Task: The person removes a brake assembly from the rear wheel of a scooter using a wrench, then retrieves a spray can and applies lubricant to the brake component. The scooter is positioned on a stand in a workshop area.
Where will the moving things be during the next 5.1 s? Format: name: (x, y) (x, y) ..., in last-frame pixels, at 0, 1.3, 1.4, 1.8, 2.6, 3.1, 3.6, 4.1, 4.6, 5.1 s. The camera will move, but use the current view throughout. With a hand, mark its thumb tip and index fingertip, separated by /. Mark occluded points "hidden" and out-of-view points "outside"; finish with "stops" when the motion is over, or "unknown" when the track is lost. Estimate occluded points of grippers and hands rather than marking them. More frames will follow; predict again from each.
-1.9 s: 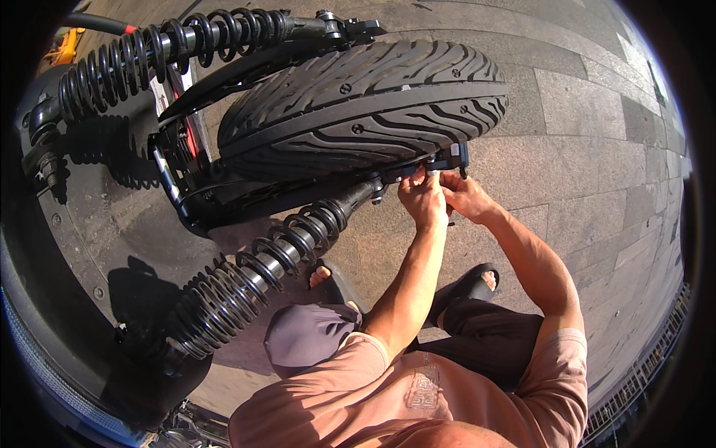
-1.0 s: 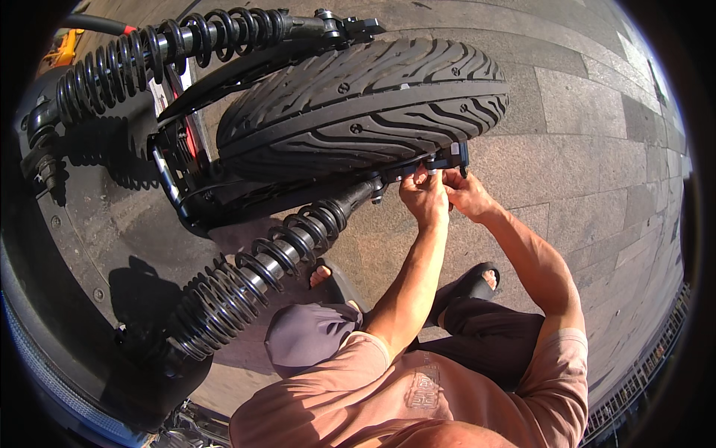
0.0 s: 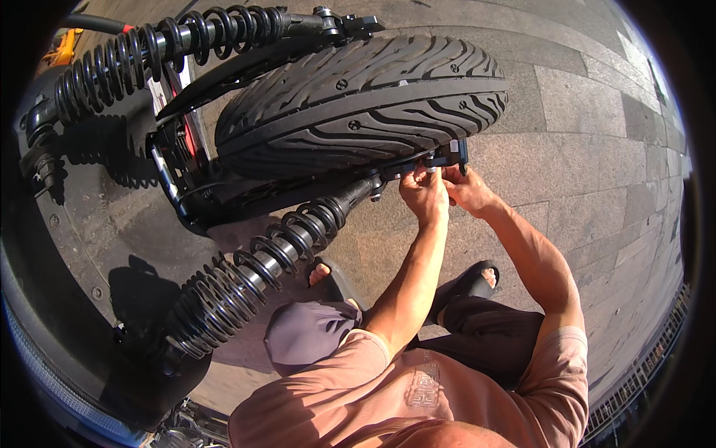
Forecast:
right hand: (435, 182)/(437, 187) (437, 179)/(439, 186) (435, 177)/(437, 183) (434, 180)/(432, 186) (432, 181)/(433, 185) (433, 179)/(436, 186) (432, 182)/(432, 189) (430, 180)/(434, 176) (432, 185)/(430, 173) (444, 190)/(448, 185)

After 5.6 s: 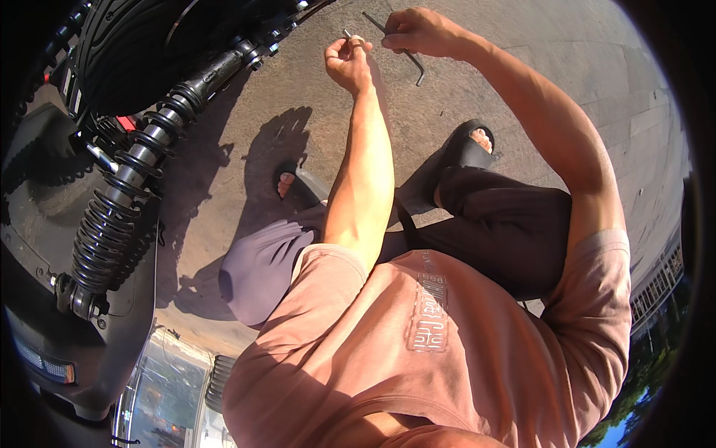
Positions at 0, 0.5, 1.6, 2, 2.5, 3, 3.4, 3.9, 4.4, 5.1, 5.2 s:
black L-shaped hex key: (403, 49) (418, 51) (398, 62) (390, 67) (344, 56) (345, 61) (353, 61) stops
silver socket-head bolt: (347, 35) (352, 62) (377, 65) hidden hidden hidden hidden hidden hidden hidden hidden
left hand: (353, 38)/(347, 39) (358, 65)/(359, 68) (292, 24)/(299, 24) (309, 29)/(325, 26) (303, 23)/(326, 15) (317, 18)/(336, 18) (322, 14)/(340, 14) (319, 18)/(344, 15) (331, 23)/(344, 29) stops
right hand: (388, 42)/(393, 39) (400, 42)/(402, 43) (393, 27)/(396, 28) (394, 63)/(379, 68) (337, 50)/(322, 58) (343, 55)/(336, 68) (370, 89)/(364, 97) (365, 81)/(374, 86) (365, 85)/(384, 82) (366, 86)/(373, 90) (367, 88)/(378, 87)

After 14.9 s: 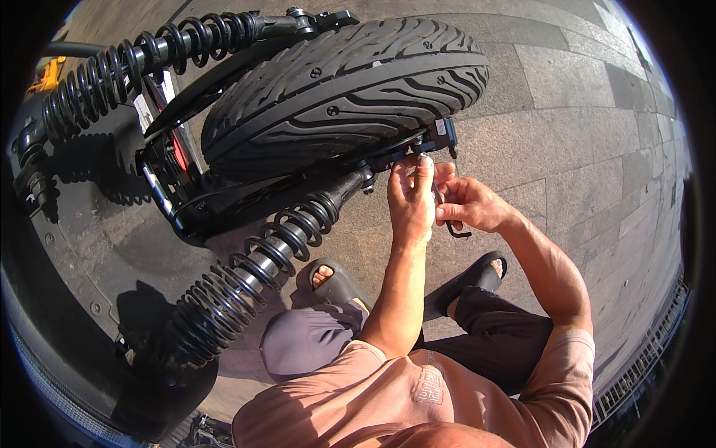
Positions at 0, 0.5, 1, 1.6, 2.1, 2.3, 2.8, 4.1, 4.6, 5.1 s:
black L-shaped hex key: (440, 202) (438, 202) (436, 210) (470, 205) (461, 209) stops
silver socket-head bolt: (423, 157) (421, 156) (419, 155) (416, 192) hidden hidden hidden hidden hidden hidden
left hand: (424, 157)/(427, 157) (420, 156)/(427, 157) (420, 158)/(429, 159) (419, 193)/(420, 197) (427, 198)/(431, 201) (424, 188)/(428, 190) (409, 161)/(416, 142) (465, 170)/(451, 155) (455, 159)/(455, 154) (465, 167)/(447, 151)
right hand: (438, 212)/(436, 208) (435, 215)/(440, 211) (435, 234)/(444, 229) (469, 213)/(471, 215) (468, 178)/(466, 176) (466, 141)/(455, 130) (433, 135)/(442, 106) (454, 121)/(455, 116) (452, 132)/(451, 130) (456, 138)/(456, 136)

